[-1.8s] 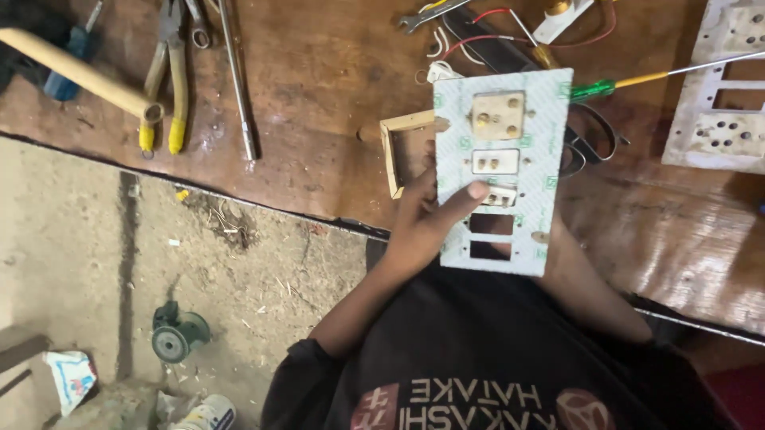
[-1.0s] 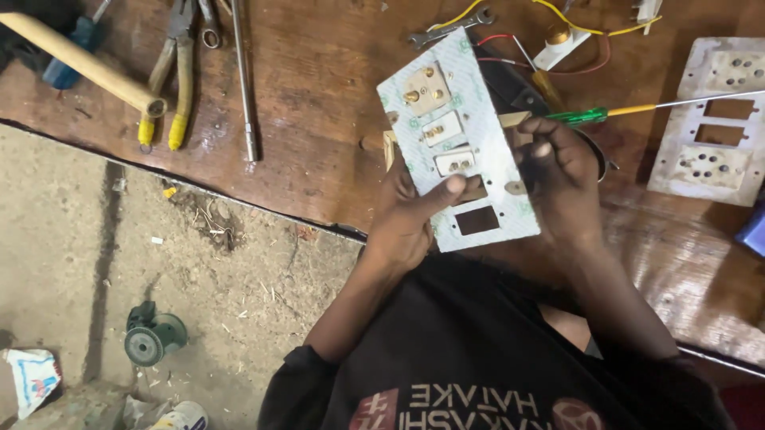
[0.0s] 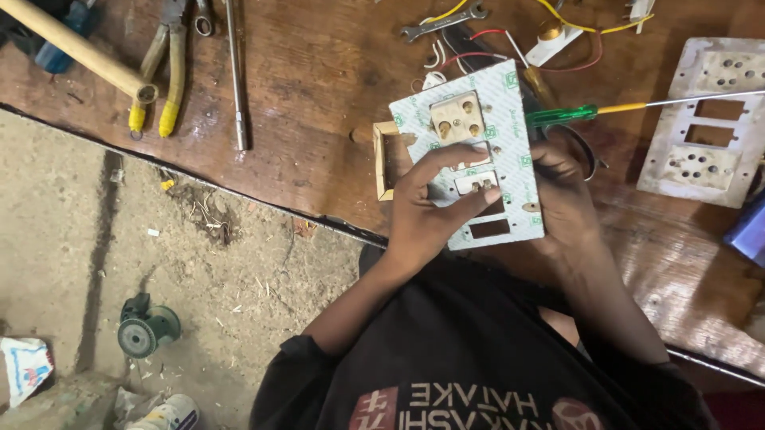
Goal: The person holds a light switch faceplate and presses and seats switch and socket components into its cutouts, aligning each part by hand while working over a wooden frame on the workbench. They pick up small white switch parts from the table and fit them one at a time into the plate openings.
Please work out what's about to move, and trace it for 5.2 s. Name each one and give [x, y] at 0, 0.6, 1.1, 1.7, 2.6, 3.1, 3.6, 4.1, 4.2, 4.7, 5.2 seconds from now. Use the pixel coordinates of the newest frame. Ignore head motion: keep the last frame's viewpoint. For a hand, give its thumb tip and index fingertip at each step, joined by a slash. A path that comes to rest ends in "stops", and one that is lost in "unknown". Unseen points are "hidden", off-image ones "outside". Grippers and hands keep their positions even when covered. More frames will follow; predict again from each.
white switch faceplate with green-printed back: [471, 153] [479, 158] [465, 147] [459, 138] [343, 126] [295, 129] [307, 132] [268, 123] [273, 130] [315, 106] [435, 135]
left hand: [495, 196]/[483, 160] [500, 203]/[490, 154] [491, 191]/[476, 144] [477, 182]/[475, 155] [373, 147]/[364, 120] [322, 136]/[313, 119] [344, 148]/[330, 125] [318, 140]/[306, 121] [318, 138]/[302, 118] [363, 136]/[340, 112] [471, 180]/[475, 149]
right hand: [519, 174]/[511, 156] [516, 186]/[499, 146] [536, 175]/[502, 168] [508, 168]/[498, 155] [551, 138]/[538, 125] [503, 147]/[481, 127] [495, 142]/[481, 135] [503, 145]/[503, 135] [507, 153]/[512, 140] [525, 178]/[528, 163] [504, 139]/[507, 134]

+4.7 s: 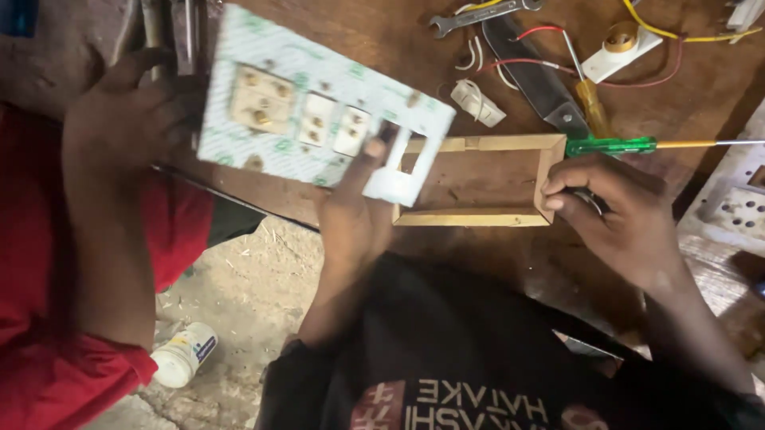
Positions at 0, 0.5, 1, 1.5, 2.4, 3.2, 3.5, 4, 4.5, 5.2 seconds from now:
white switch faceplate with green-printed back: [320, 112] [454, 152] [455, 157] [449, 165] [345, 145] [324, 176] [379, 174] [438, 172] [464, 178] [460, 173]
left hand: [374, 150]/[349, 117] [491, 209]/[498, 169] [490, 218]/[498, 184] [484, 227]/[491, 183] [392, 179]/[400, 150] [365, 199]/[349, 163] [414, 203]/[399, 166] [470, 226]/[464, 183] [487, 235]/[496, 191] [485, 230]/[491, 187]
right hand: [549, 201]/[555, 187] [534, 174]/[540, 174] [517, 183]/[522, 185] [522, 197]/[518, 200] [591, 174]/[583, 162] [566, 271]/[554, 257] [572, 283]/[555, 263] [554, 222]/[546, 220] [518, 197]/[507, 193] [504, 201]/[511, 197]

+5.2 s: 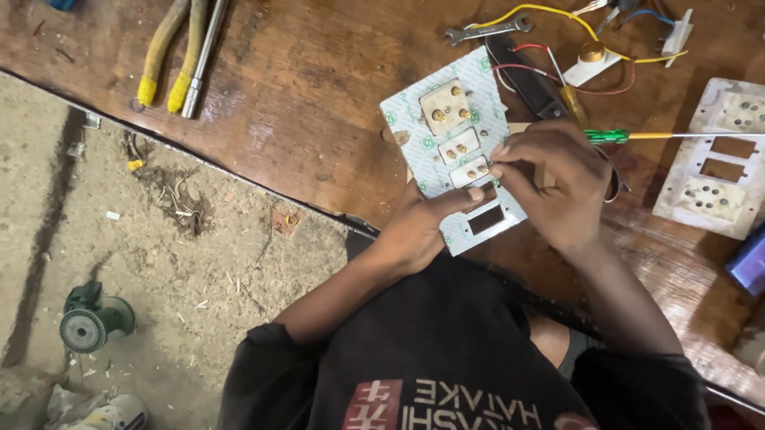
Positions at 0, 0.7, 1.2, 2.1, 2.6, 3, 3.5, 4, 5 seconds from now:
right hand: [494, 165]/[503, 154] [509, 161]/[505, 146] [535, 153]/[508, 148] [489, 168]/[511, 144] [496, 176]/[512, 128] [495, 175]/[509, 132] [493, 172]/[495, 139] [486, 169]/[487, 141] [496, 165]/[489, 132]

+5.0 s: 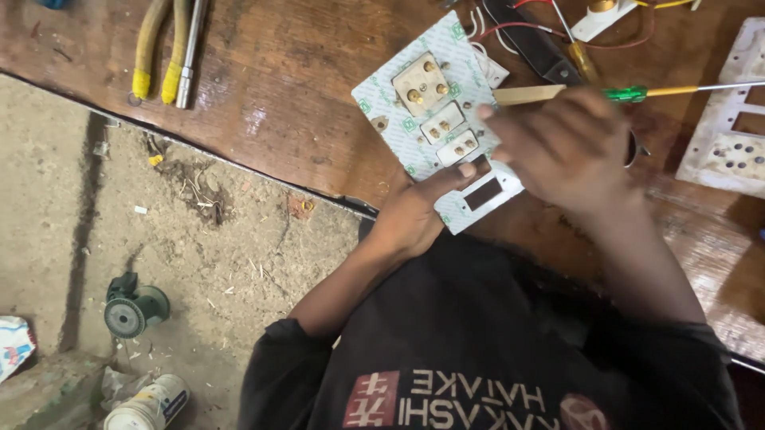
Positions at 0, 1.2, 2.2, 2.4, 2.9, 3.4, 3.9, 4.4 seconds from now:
white switch faceplate with green-printed back: [438, 121] [447, 123] [528, 196] [531, 193] [457, 110] [476, 117] [476, 169] [518, 191]
left hand: [466, 172]/[469, 145] [469, 176]/[472, 149] [519, 194]/[510, 138] [510, 173]/[513, 142] [482, 168]/[479, 137] [488, 177]/[494, 155] [510, 167]/[503, 103] [525, 193]/[526, 130]
right hand: [494, 142]/[482, 107] [489, 138]/[490, 106] [536, 155]/[521, 138] [537, 155]/[526, 123] [523, 129]/[522, 113] [521, 130]/[528, 127] [515, 134]/[524, 122] [523, 159]/[525, 145]

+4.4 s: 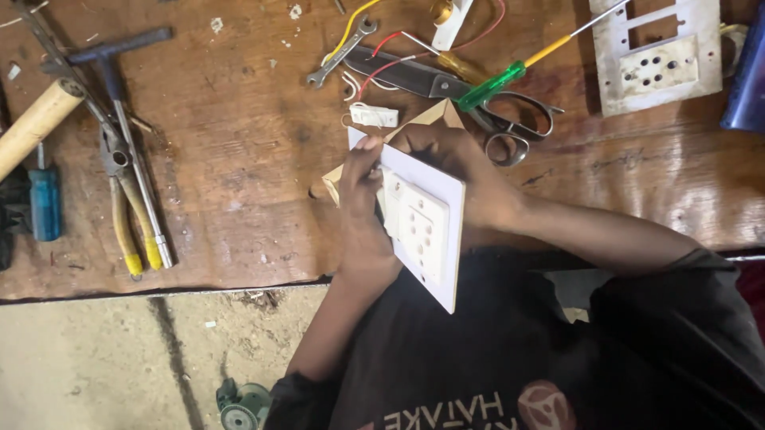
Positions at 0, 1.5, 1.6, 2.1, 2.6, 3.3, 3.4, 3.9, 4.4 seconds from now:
white switch faceplate with green-printed back: [411, 217] [322, 145] [267, 159] [254, 164] [330, 162] [410, 179] [432, 161] [440, 154] [384, 169]
left hand: [428, 208]/[378, 170] [330, 199]/[321, 180] [296, 210]/[286, 194] [267, 224]/[243, 201] [296, 218]/[288, 185] [355, 221]/[344, 186] [358, 222]/[348, 190] [356, 225]/[347, 196] [330, 225]/[315, 193]
right hand: [397, 190]/[398, 172] [416, 119]/[399, 91] [461, 60]/[446, 40] [451, 154]/[444, 151] [456, 159]/[452, 153] [437, 120]/[405, 118] [436, 125]/[410, 130] [440, 125]/[417, 132] [481, 146]/[364, 148]

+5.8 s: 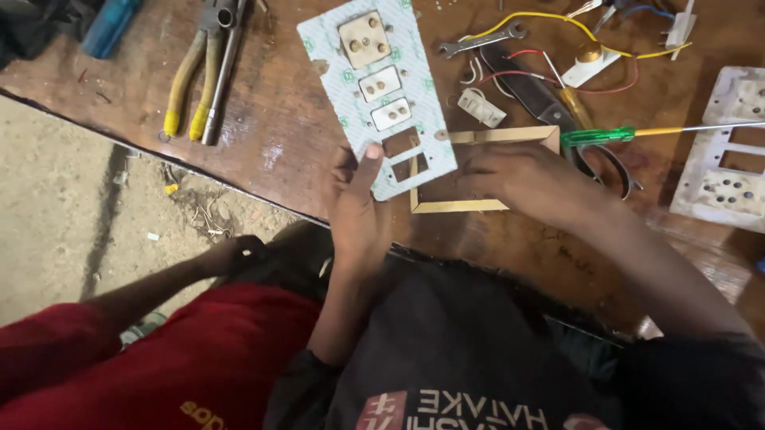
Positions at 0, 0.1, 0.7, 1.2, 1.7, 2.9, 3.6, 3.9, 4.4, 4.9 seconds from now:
white switch faceplate with green-printed back: [378, 91] [383, 92] [312, 90] [314, 100] [324, 104] [454, 112] [457, 114] [455, 114] [465, 113] [460, 109]
left hand: [370, 146]/[373, 132] [372, 149]/[378, 133] [322, 151]/[318, 132] [322, 157]/[324, 144] [333, 161]/[333, 146] [434, 170]/[430, 134] [433, 167]/[436, 138] [432, 165]/[436, 138] [437, 166]/[435, 136] [432, 161]/[432, 129]
right hand: [493, 185]/[461, 184] [491, 189]/[467, 188] [473, 210]/[459, 186] [480, 222]/[455, 188] [473, 176]/[457, 165] [447, 144]/[448, 134] [461, 153]/[435, 138] [479, 145]/[443, 132] [475, 156]/[442, 139] [485, 130]/[444, 124]

